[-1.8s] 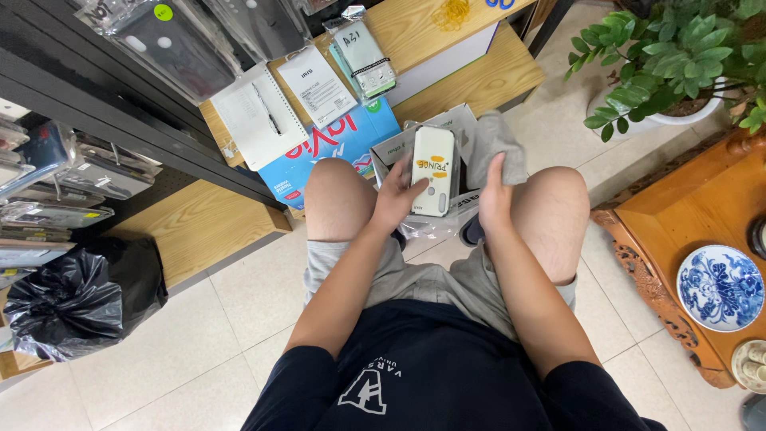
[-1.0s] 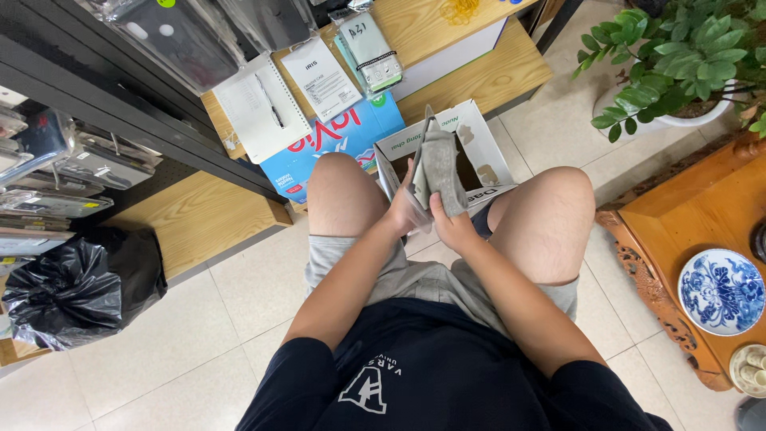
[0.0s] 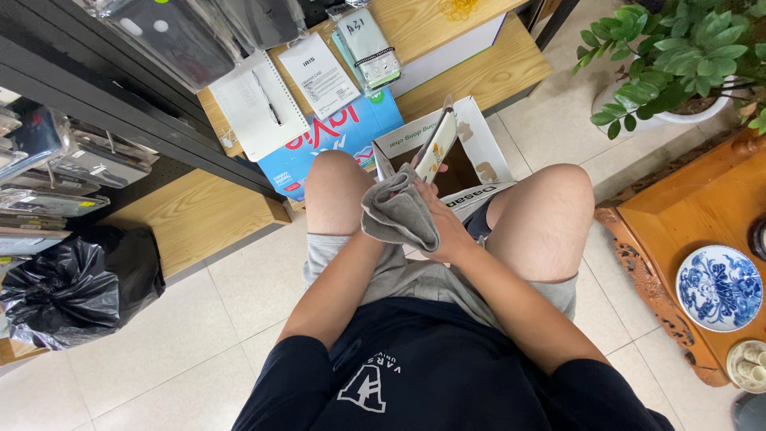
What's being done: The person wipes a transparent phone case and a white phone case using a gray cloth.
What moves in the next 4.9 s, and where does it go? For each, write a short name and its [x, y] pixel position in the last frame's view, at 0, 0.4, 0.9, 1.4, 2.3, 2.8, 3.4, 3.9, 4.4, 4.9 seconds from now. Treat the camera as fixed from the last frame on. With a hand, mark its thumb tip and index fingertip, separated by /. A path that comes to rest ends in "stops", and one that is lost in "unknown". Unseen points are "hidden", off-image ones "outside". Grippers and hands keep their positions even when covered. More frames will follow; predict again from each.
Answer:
white phone case in clear plastic wrapping: [436, 146] [448, 153] [435, 202] [448, 199] [433, 94] [467, 99] [477, 122] [421, 86] [445, 90] [464, 125]
gray cloth: [399, 212] [412, 211] [450, 178] [499, 148] [503, 70] [433, 119] [525, 62] [524, 71] [508, 84] [522, 78]
left hand: [413, 163]/[435, 161] [426, 170]/[442, 165] [433, 191]/[443, 185] [449, 195]/[465, 174] [422, 92]/[450, 98] [445, 116]/[462, 124] [468, 119]/[478, 98] [433, 90]/[425, 91] [456, 99]/[457, 98] [435, 89]/[468, 124]
right hand: [402, 233]/[401, 196] [411, 222]/[409, 191] [440, 204]/[475, 153] [489, 164]/[509, 142] [511, 79]/[517, 81] [429, 148]/[447, 105] [520, 74]/[530, 64] [556, 61]/[532, 75] [511, 74]/[496, 88] [531, 81]/[532, 70]

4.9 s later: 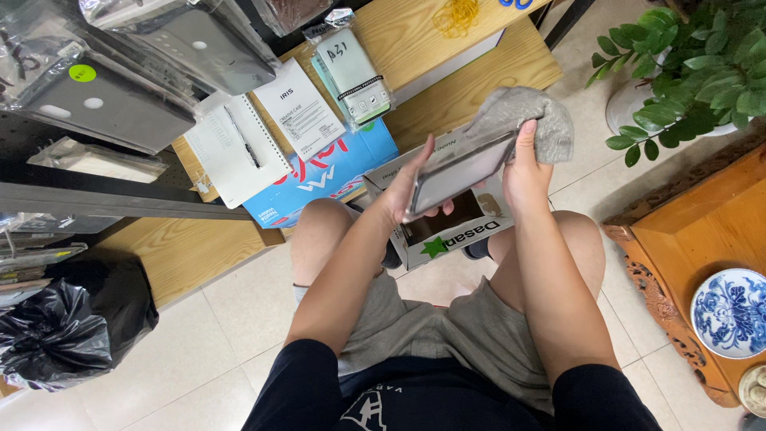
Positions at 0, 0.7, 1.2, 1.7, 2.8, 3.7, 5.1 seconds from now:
white phone case in clear plastic wrapping: [461, 172] [414, 148] [431, 122] [438, 197] [443, 199] [448, 131] [474, 180]
gray cloth: [527, 120] [533, 114] [424, 179] [463, 141] [471, 145] [437, 175] [516, 135]
left hand: [427, 137]/[465, 170] [405, 137]/[425, 165] [415, 144]/[431, 153] [443, 153]/[458, 170] [451, 161]/[463, 156] [427, 145]/[432, 165] [455, 153]/[481, 174]
right hand: [536, 125]/[538, 110] [532, 118]/[530, 123] [419, 211]/[421, 175] [453, 179]/[448, 150] [464, 182]/[480, 123] [433, 202]/[433, 175] [546, 117]/[520, 140]

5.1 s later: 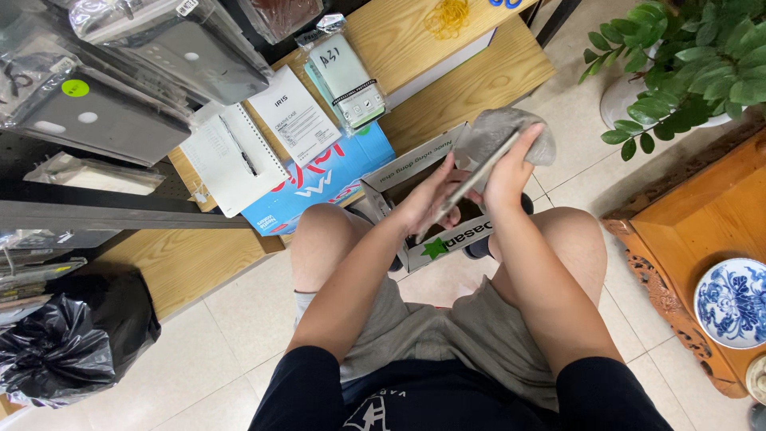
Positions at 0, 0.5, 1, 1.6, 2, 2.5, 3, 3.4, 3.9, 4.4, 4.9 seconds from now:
white phone case in clear plastic wrapping: [469, 182] [418, 176] [423, 204] [440, 195] [422, 161] [428, 212] [443, 176] [432, 170] [438, 195] [454, 175] [435, 180]
gray cloth: [509, 135] [448, 160] [437, 173] [491, 130] [484, 145] [449, 168] [515, 115] [478, 145] [452, 156] [493, 140] [461, 141]
left hand: [449, 156]/[477, 175] [413, 136]/[429, 167] [430, 163]/[438, 168] [450, 173]/[450, 188] [418, 149]/[432, 173] [439, 179]/[440, 178] [453, 176]/[446, 166] [428, 171]/[422, 146] [431, 191]/[428, 198] [439, 184]/[466, 157] [443, 161]/[443, 175]
right hand: [538, 117]/[514, 141] [447, 184]/[465, 151] [431, 210]/[439, 159] [488, 149]/[483, 116] [497, 158]/[508, 135] [442, 201]/[469, 147] [537, 120]/[517, 124] [486, 160]/[497, 139] [449, 173]/[472, 132] [497, 137]/[495, 116] [456, 157]/[465, 133]

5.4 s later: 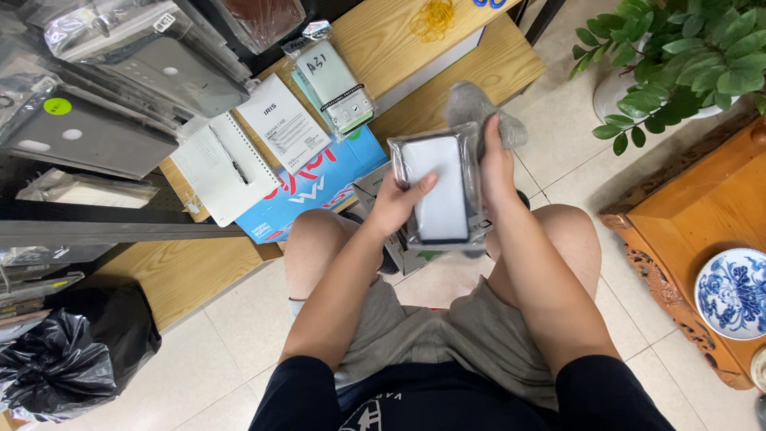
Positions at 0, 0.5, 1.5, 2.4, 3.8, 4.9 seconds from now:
white phone case in clear plastic wrapping: [436, 188] [430, 179] [441, 190] [406, 139] [399, 146] [385, 133]
gray cloth: [481, 116] [455, 147] [479, 118] [429, 147] [440, 145] [506, 120]
left hand: [446, 174]/[445, 184] [429, 153]/[431, 128] [447, 174]/[451, 168] [404, 151]/[408, 134] [386, 138]/[389, 128] [386, 140]/[370, 128]
right hand: [488, 107]/[481, 136] [440, 173]/[442, 145] [477, 134]/[473, 120] [417, 174]/[433, 138] [436, 163]/[428, 140] [512, 123]/[498, 136]

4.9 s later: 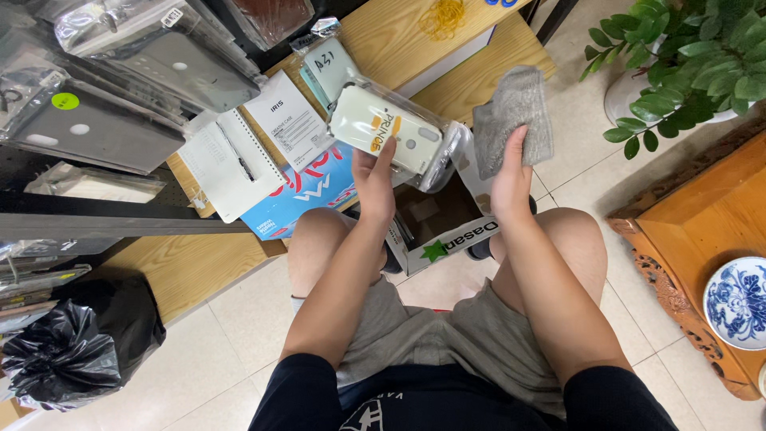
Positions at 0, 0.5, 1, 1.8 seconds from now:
white phone case in clear plastic wrapping: [391, 132] [452, 160] [459, 174] [417, 190]
gray cloth: [515, 120] [507, 124] [516, 126] [475, 135]
left hand: [392, 139]/[377, 126] [433, 205]/[460, 146] [358, 171]/[468, 157] [415, 152]/[456, 179]
right hand: [521, 123]/[507, 136] [493, 139]/[470, 163] [480, 148]/[490, 132] [457, 153]/[464, 125]

